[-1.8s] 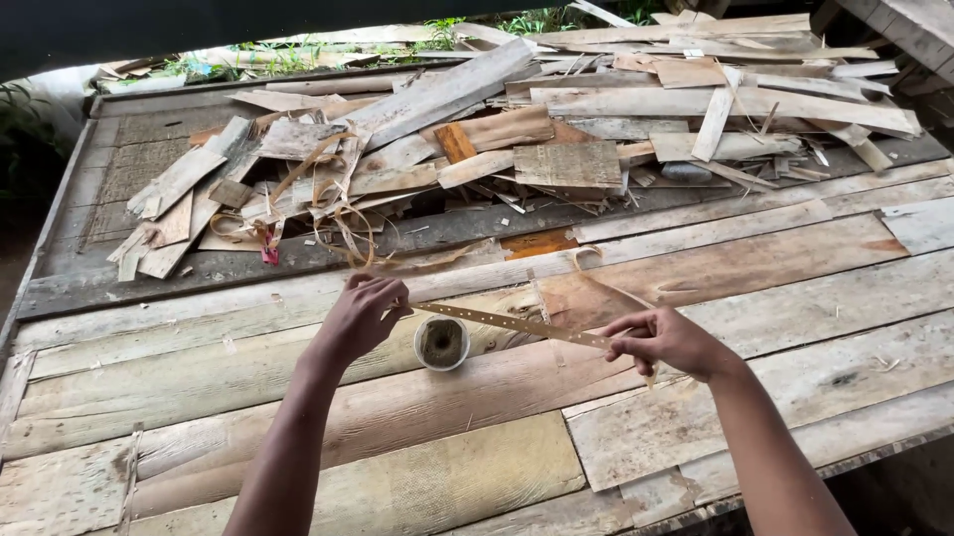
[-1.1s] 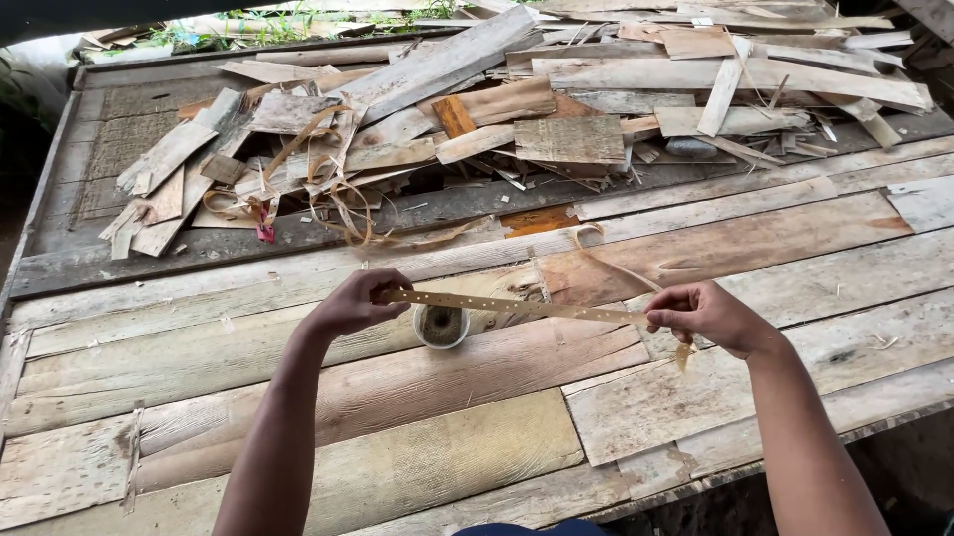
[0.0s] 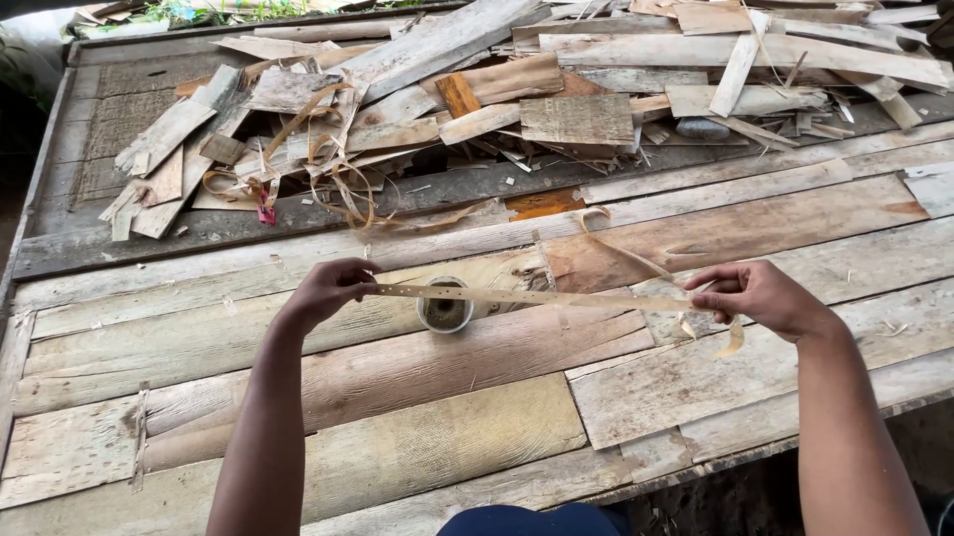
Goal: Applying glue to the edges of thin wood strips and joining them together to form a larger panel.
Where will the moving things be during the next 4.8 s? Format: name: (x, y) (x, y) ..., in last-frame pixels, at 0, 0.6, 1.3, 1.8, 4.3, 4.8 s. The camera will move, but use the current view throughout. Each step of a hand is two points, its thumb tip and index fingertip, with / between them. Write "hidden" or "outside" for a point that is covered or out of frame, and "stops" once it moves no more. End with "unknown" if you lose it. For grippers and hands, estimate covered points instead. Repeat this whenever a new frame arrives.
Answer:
long perforated brown paper tape strip: (544, 298) (536, 282) (544, 292) (547, 285) (474, 347) (456, 356)
left hand: (377, 291)/(381, 276) (298, 263)/(288, 251) (177, 306)/(170, 305) (177, 310)/(182, 294) unknown
right hand: (694, 305)/(684, 292) (720, 300)/(706, 291) (897, 282)/(871, 280) (907, 279)/(889, 277) (860, 348)/(849, 345) (872, 341)/(860, 338)

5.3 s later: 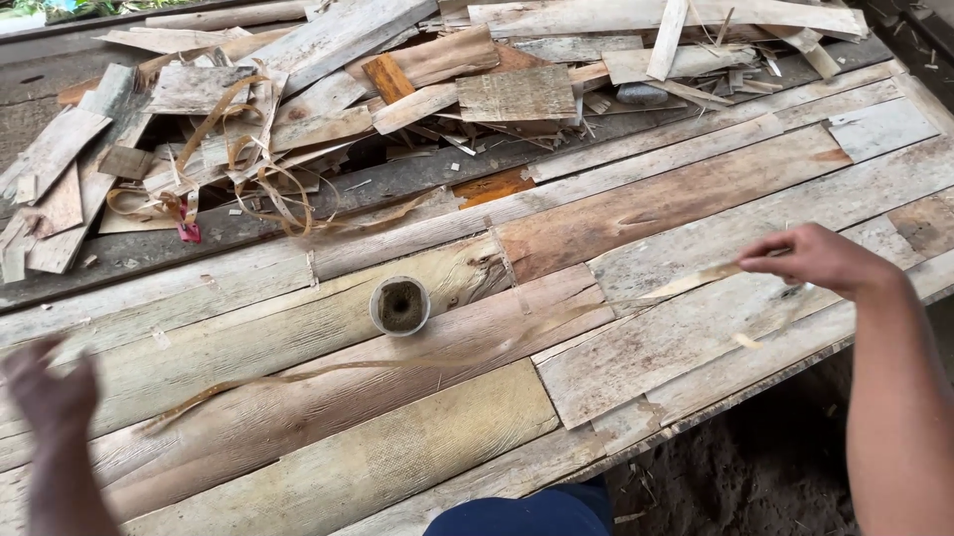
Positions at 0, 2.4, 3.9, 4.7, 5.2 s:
long perforated brown paper tape strip: (499, 350) (581, 326) (612, 312) (608, 332) (573, 331)
left hand: (92, 348)/(72, 339) (337, 371)/(342, 354) (392, 379)/(392, 365) (454, 440)/(455, 430) (340, 478)/(347, 463)
right hand: (743, 268)/(739, 266) (720, 250)/(732, 218) (546, 401)/(539, 399) (481, 462)/(463, 426) (452, 365)/(454, 366)

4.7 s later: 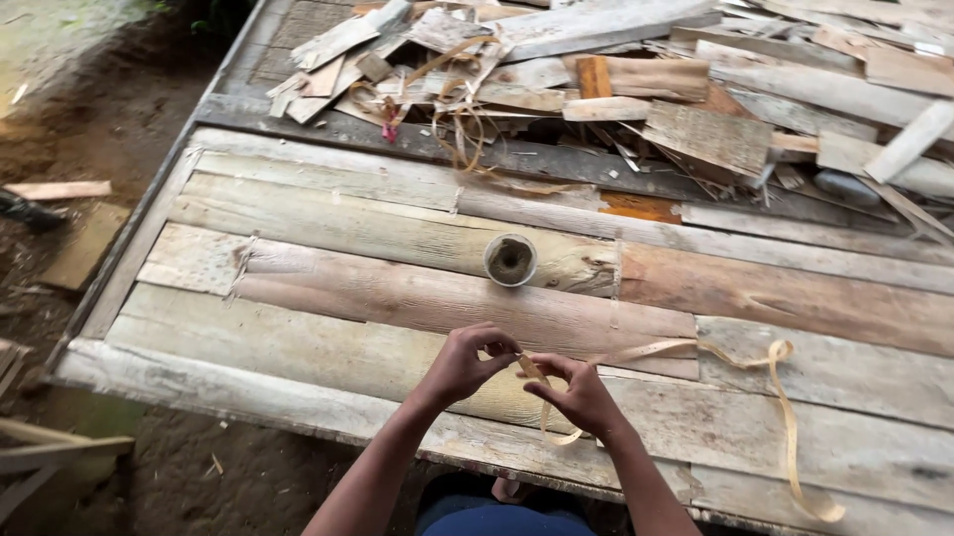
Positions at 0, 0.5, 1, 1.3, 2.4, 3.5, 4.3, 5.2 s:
long perforated brown paper tape strip: (693, 342) (655, 344) (637, 345) (607, 344) (452, 323) (471, 329) (463, 317) (434, 282)
clear plastic cup with brown contents: (510, 261) (510, 261) (521, 262) (510, 258) (306, 316) (306, 316) (306, 316) (276, 175)
left hand: (513, 357)/(518, 349) (412, 345)/(422, 337) (303, 346)/(311, 340) (281, 341)/(289, 335) (302, 290)/(308, 284) (293, 353)/(312, 310) (288, 349)/(313, 300) (278, 226)/(291, 202)
right hand: (524, 389)/(523, 357) (534, 318)/(533, 321) (538, 271)/(550, 280) (522, 269)/(535, 275) (309, 311)/(310, 311) (322, 330)/(331, 324) (322, 338)/(338, 332) (307, 263)/(318, 266)

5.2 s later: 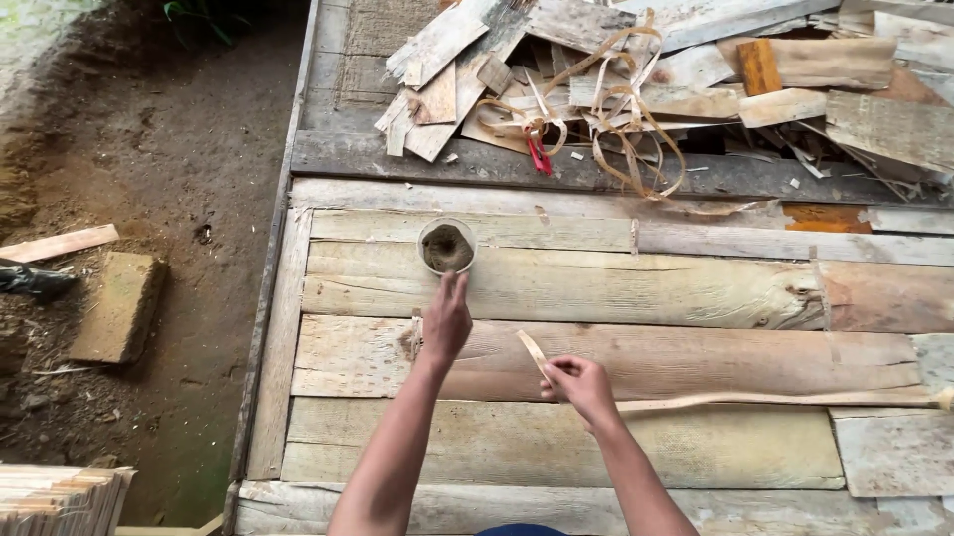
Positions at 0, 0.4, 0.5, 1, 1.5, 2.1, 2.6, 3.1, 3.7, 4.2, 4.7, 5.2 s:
long perforated brown paper tape strip: (768, 398) (718, 399) (717, 399) (717, 397) (719, 397) (718, 396) (716, 397) (719, 400) (720, 398) (716, 398) (746, 407) (780, 440)
left hand: (453, 307)/(466, 276) (455, 358)/(466, 327) (456, 356)/(470, 322) (468, 350)/(487, 313) (468, 353)/(486, 317) (468, 349)/(488, 318) (474, 347)/(492, 324) (469, 354)/(496, 334) (477, 354)/(498, 334) (478, 352)/(501, 332) (509, 357)/(520, 336) (567, 423)/(563, 402)
right hand: (543, 367)/(546, 363) (501, 344)/(503, 344) (502, 350)/(504, 349) (500, 347)/(503, 347) (504, 350)/(505, 351) (502, 350)/(504, 350) (498, 344)/(504, 345) (497, 333)/(504, 338) (498, 343)/(495, 340) (509, 351)/(511, 344) (558, 382)/(574, 360) (566, 430)/(572, 407)

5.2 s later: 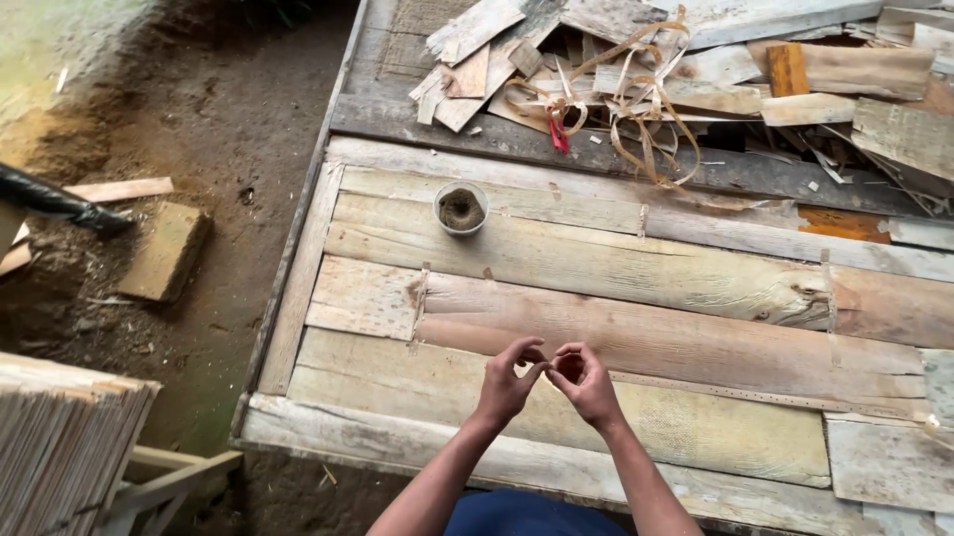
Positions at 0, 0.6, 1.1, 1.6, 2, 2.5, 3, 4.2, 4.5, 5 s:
long perforated brown paper tape strip: (745, 395) (709, 424) (680, 415) (704, 371) (719, 382) (708, 407) (699, 414) (694, 403) (704, 404) (729, 399)
clear plastic cup with brown contents: (461, 210) (461, 210) (461, 210) (463, 208) (479, 253) (481, 364) (477, 361) (477, 361) (477, 361) (485, 296)
left hand: (547, 365)/(545, 343) (495, 374)/(489, 356) (452, 307)/(441, 288) (444, 213)/(438, 215) (451, 260)/(449, 253) (453, 373)/(451, 358) (455, 408)/(469, 374) (469, 402)/(476, 344) (467, 401)/(478, 345) (460, 336)/(494, 312)
right hand: (547, 374)/(555, 355) (523, 405)/(521, 403) (492, 368)/(488, 374) (528, 359)/(529, 360) (530, 361)/(530, 353) (517, 372)/(516, 364) (488, 374)/(495, 367) (499, 379)/(503, 374) (511, 394)/(514, 386) (561, 390)/(566, 382)

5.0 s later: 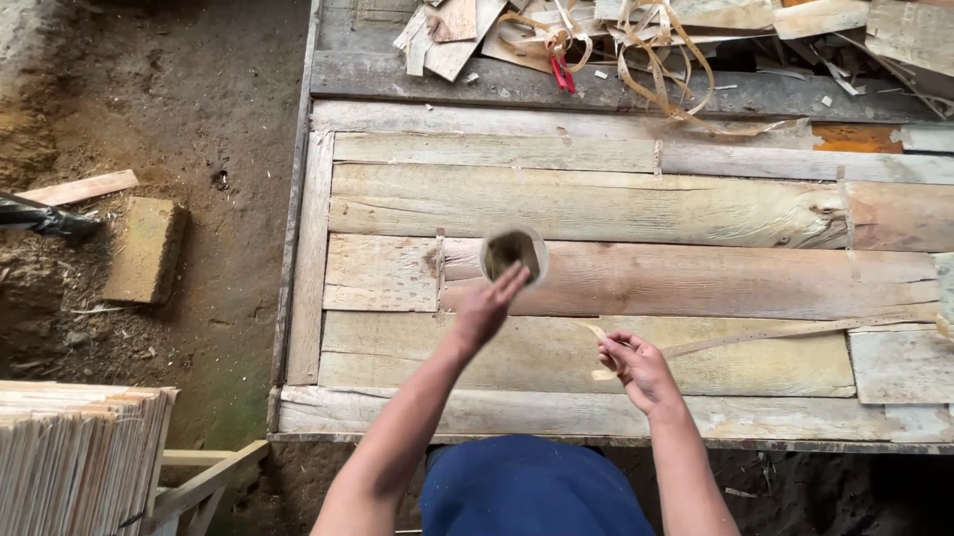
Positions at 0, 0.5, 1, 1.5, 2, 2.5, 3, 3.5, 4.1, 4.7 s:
long perforated brown paper tape strip: (783, 332) (766, 330) (724, 332) (723, 329) (723, 331) (718, 330) (717, 330) (722, 330) (720, 331) (743, 343)
clear plastic cup with brown contents: (513, 258) (491, 202) stops
left hand: (493, 302)/(526, 274) (487, 315)/(500, 294) (472, 348)/(479, 318) (480, 340)/(502, 313) (486, 341)/(507, 321) (482, 344)/(506, 326) (486, 346)/(507, 326) (487, 344)/(503, 328) (483, 345)/(507, 333) (552, 342)/(553, 327)
right hand: (606, 343)/(608, 335) (557, 340)/(561, 336) (508, 332)/(512, 331) (508, 338)/(510, 339) (510, 342)/(514, 337) (502, 332)/(506, 336) (506, 334)/(504, 334) (502, 335)/(499, 329) (535, 325)/(547, 312) (560, 333)/(559, 324)

